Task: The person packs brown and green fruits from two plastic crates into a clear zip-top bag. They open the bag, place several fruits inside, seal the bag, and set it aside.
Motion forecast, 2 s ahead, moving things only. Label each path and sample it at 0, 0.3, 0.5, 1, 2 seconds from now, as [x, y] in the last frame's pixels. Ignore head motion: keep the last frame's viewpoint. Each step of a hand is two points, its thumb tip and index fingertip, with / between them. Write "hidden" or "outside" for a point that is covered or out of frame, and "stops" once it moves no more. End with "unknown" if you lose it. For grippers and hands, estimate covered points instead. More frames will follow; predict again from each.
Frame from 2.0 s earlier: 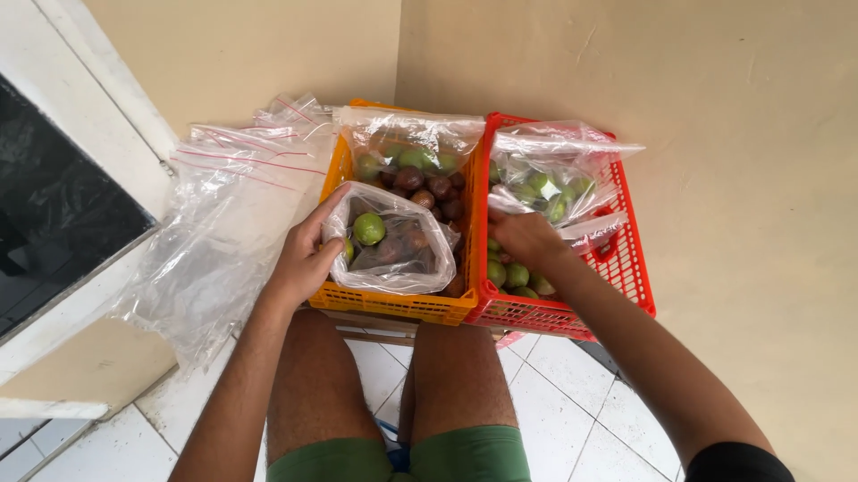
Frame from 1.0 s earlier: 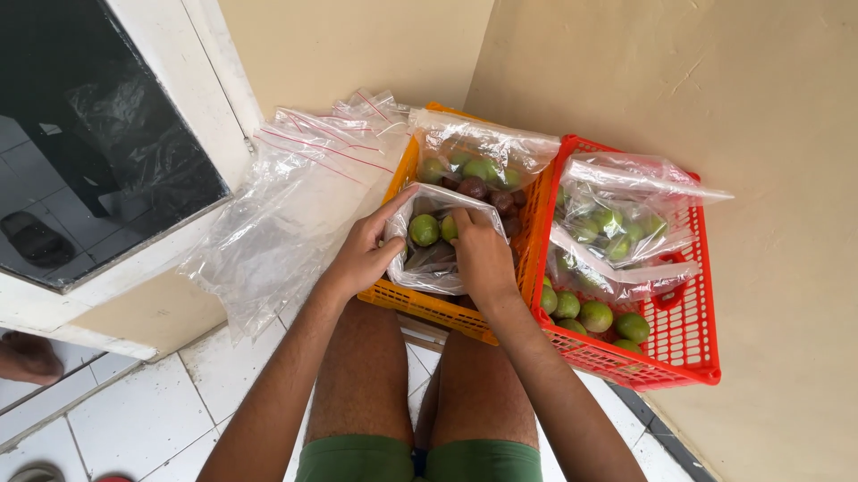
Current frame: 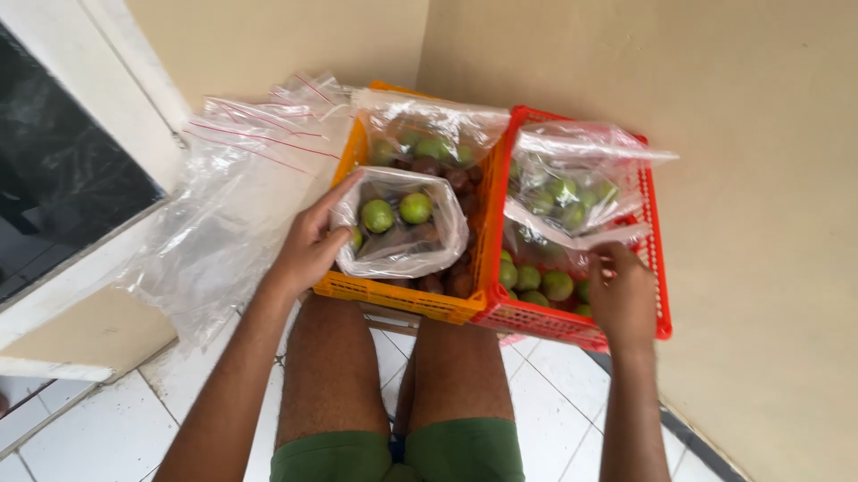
right hand: [591, 262]/[590, 255] [572, 291]/[559, 289] [553, 299]/[552, 297] [534, 301]/[514, 296] [511, 286]/[493, 270]

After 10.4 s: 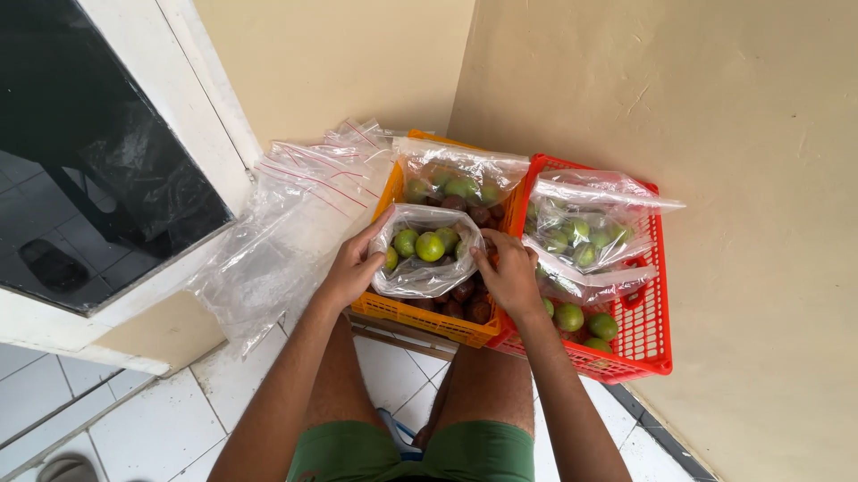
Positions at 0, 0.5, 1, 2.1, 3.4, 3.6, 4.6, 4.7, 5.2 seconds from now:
clear zip-top bag: [425, 252] [429, 253] [430, 258] [432, 253] [436, 243] [433, 237] [442, 231] [444, 231] [438, 218]
left hand: [381, 248]/[382, 201] [383, 246]/[386, 203] [373, 246]/[367, 245] [382, 234]/[386, 222] [361, 224]/[364, 213] [329, 219]/[331, 220] [351, 196]/[352, 188] [349, 188]/[353, 177] [330, 157]/[345, 148]
right hand: [475, 248]/[481, 232] [486, 250]/[485, 238] [488, 254]/[494, 240] [481, 244]/[478, 236] [509, 237]/[497, 221] [529, 223]/[525, 210] [538, 244]/[518, 188] [546, 236]/[531, 178] [585, 199]/[537, 187]

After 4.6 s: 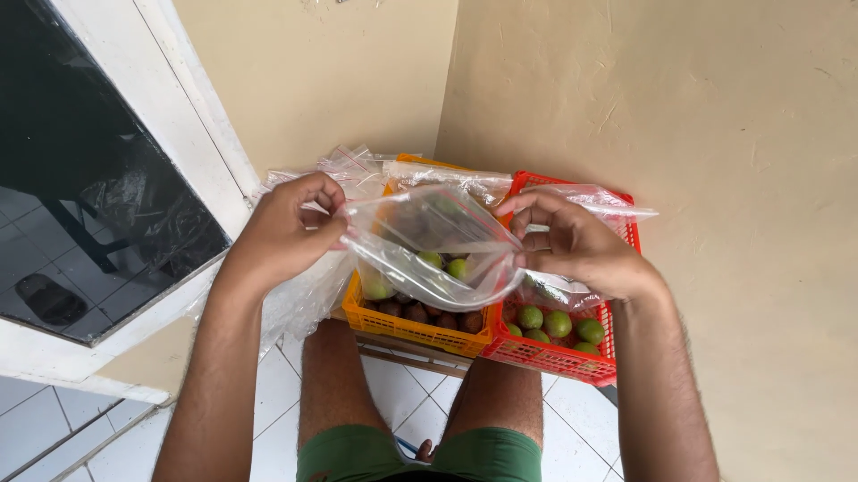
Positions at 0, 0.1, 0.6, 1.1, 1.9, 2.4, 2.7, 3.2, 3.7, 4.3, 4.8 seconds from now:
clear zip-top bag: [432, 250] [433, 250] [427, 239] [427, 245] [430, 237] [429, 237] [425, 238] [428, 236] [427, 232] [387, 259] [398, 260]
left hand: [348, 222]/[349, 215] [346, 215]/[349, 205] [328, 189]/[341, 180] [320, 186]/[343, 204] [309, 187]/[322, 188] [321, 188]/[334, 187] [315, 187]/[329, 186] [314, 187]/[326, 181] [323, 193]/[328, 175] [348, 221]/[338, 213] [352, 221]/[334, 223]
right hand: [518, 258]/[498, 208] [525, 250]/[508, 200] [558, 216]/[515, 207] [552, 211]/[530, 212] [545, 206]/[553, 200] [545, 189]/[560, 193] [538, 214]/[544, 199] [536, 209]/[534, 187] [547, 192]/[563, 167] [373, 219]/[370, 213] [395, 220]/[394, 213]

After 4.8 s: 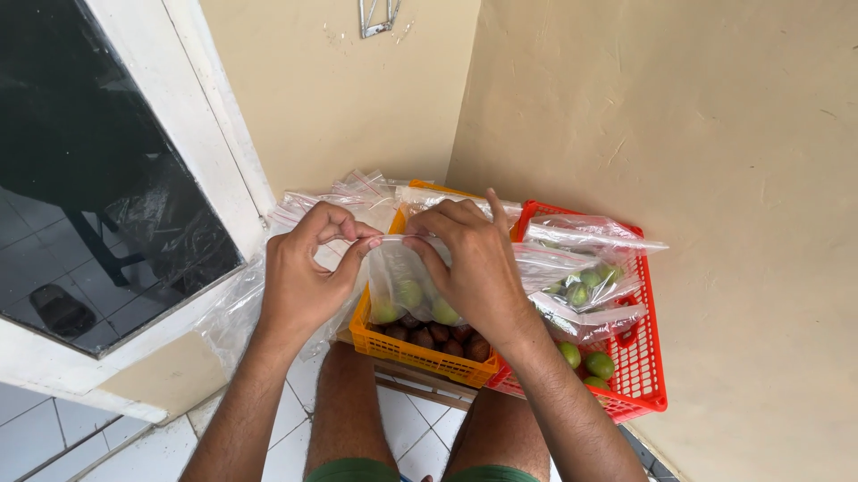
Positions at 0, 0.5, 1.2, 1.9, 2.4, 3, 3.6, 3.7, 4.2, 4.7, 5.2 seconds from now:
clear zip-top bag: [413, 280] [422, 278] [421, 281] [426, 281] [429, 281] [427, 283] [434, 290] [431, 288] [446, 288] [442, 277] [436, 288]
left hand: [370, 240]/[353, 241] [361, 240]/[338, 244] [382, 250]/[386, 238] [367, 248]/[368, 233] [366, 246]/[364, 231] [413, 327]/[385, 241] [434, 290]/[433, 275] [433, 292]/[433, 277] [434, 305]/[434, 288] [365, 246]/[366, 240] [406, 261]/[410, 251]
right hand: [411, 240]/[410, 234] [428, 242]/[423, 235] [429, 247]/[426, 243] [464, 247]/[459, 241] [484, 248]/[480, 240] [505, 248]/[504, 243] [435, 279]/[455, 263] [432, 274]/[452, 262] [471, 271]/[472, 262] [527, 256]/[531, 253] [448, 268]/[444, 251]

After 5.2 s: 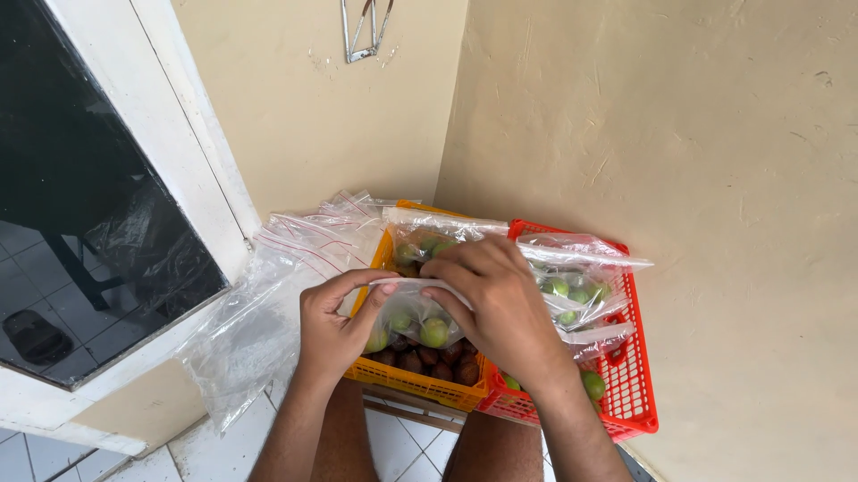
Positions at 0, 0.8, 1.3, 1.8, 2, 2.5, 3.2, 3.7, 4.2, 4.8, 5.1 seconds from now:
left hand: [389, 285]/[393, 275] [368, 285]/[373, 284] [350, 293]/[357, 289] [326, 295]/[331, 288] [319, 292]/[321, 287] [308, 287]/[307, 285] [311, 284]/[311, 284] stops
right hand: [431, 292]/[426, 275] [432, 284]/[429, 281] [469, 295]/[464, 290] [524, 294]/[523, 290] [533, 293]/[531, 286] [536, 290]/[534, 284] [543, 279]/[542, 275] [539, 281]/[543, 287] [549, 278]/[537, 280] [549, 275]/[536, 274] [548, 273]/[536, 273]

